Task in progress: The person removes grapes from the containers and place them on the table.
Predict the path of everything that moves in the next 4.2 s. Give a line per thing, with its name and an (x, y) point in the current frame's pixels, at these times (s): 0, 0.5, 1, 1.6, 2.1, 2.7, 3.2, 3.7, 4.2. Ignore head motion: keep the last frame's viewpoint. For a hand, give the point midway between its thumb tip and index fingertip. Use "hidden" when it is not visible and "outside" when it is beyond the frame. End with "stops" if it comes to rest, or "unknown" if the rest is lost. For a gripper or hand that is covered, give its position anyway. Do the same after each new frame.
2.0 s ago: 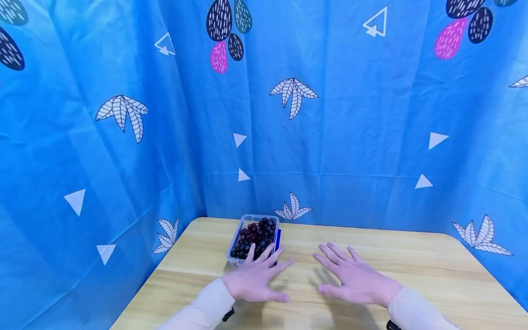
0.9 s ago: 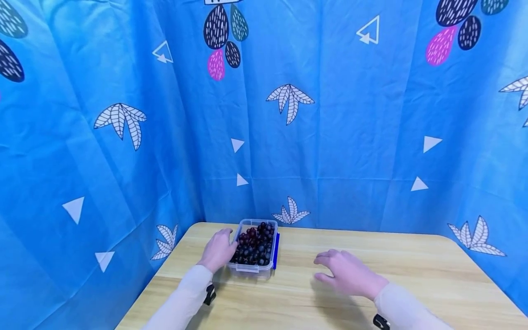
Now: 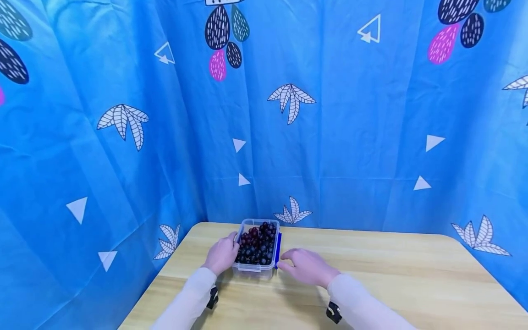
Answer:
clear plastic container with blue clip: (257, 248) (256, 249) (256, 249) (258, 249) (264, 257) (270, 264) (275, 270) (282, 278) (287, 283)
blue-black grape bunch: (255, 256) (255, 256) (255, 256) (256, 257) (262, 265) (268, 273) (275, 281) (280, 289) (285, 296)
dark purple grape bunch: (266, 236) (266, 236) (266, 235) (268, 236) (273, 242) (279, 248) (285, 253) (291, 259) (296, 264)
left hand: (233, 240) (234, 240) (234, 238) (235, 239) (240, 246) (245, 253) (251, 259) (256, 265) (260, 271)
right hand: (275, 263) (273, 242) (272, 241) (273, 238) (278, 250) (284, 253) (291, 259) (297, 266) (303, 273)

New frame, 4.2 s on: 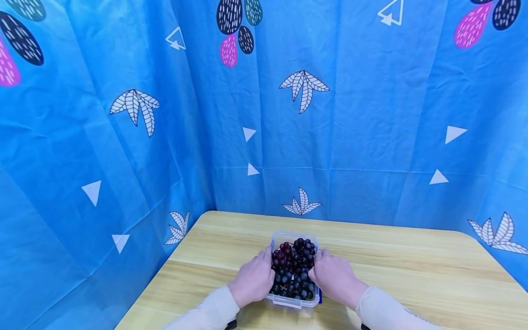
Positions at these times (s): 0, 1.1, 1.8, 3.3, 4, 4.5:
left hand: (267, 260) (270, 248) stops
right hand: (311, 263) (311, 262) (313, 258) (274, 285) stops

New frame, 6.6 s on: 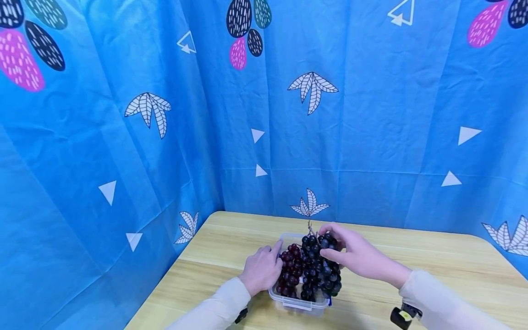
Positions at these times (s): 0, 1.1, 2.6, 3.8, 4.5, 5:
blue-black grape bunch: (323, 264) (355, 273) (350, 275) (350, 275) (345, 278) (343, 280)
right hand: (316, 245) (346, 254) (343, 255) (339, 264) (338, 264) (332, 267)

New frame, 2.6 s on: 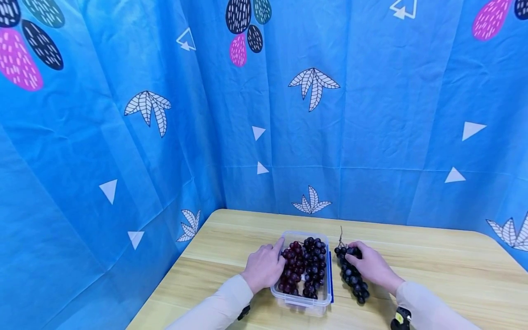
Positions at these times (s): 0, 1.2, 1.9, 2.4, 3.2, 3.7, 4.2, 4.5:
blue-black grape bunch: (352, 272) (352, 273) (347, 275) (345, 278) stops
right hand: (345, 252) (342, 261) (340, 261) (334, 264) (343, 264) (339, 265) (341, 261) (342, 257)

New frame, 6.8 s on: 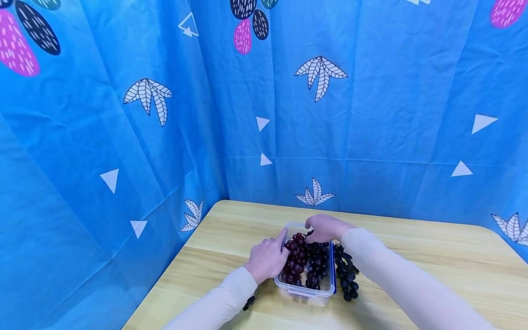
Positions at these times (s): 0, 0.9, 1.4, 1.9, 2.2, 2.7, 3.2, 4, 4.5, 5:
right hand: (303, 236) (307, 239) (308, 240) (312, 238) (313, 238) (313, 240) (311, 240) (313, 243) (309, 233) (311, 227)

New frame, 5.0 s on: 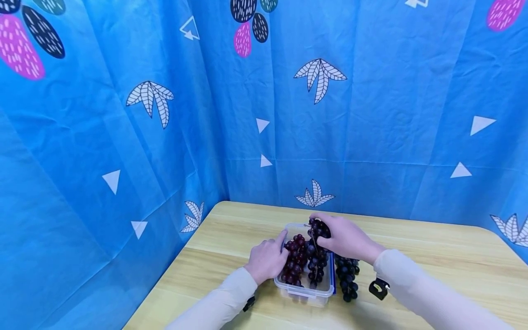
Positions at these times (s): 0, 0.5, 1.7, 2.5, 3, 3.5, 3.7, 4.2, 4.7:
dark purple grape bunch: (318, 250) (326, 241) (368, 243) (393, 271) (393, 280) (390, 276) (388, 273) (384, 270) (380, 268)
right hand: (311, 228) (320, 220) (363, 219) (382, 244) (382, 251) (379, 246) (377, 244) (374, 239) (369, 237)

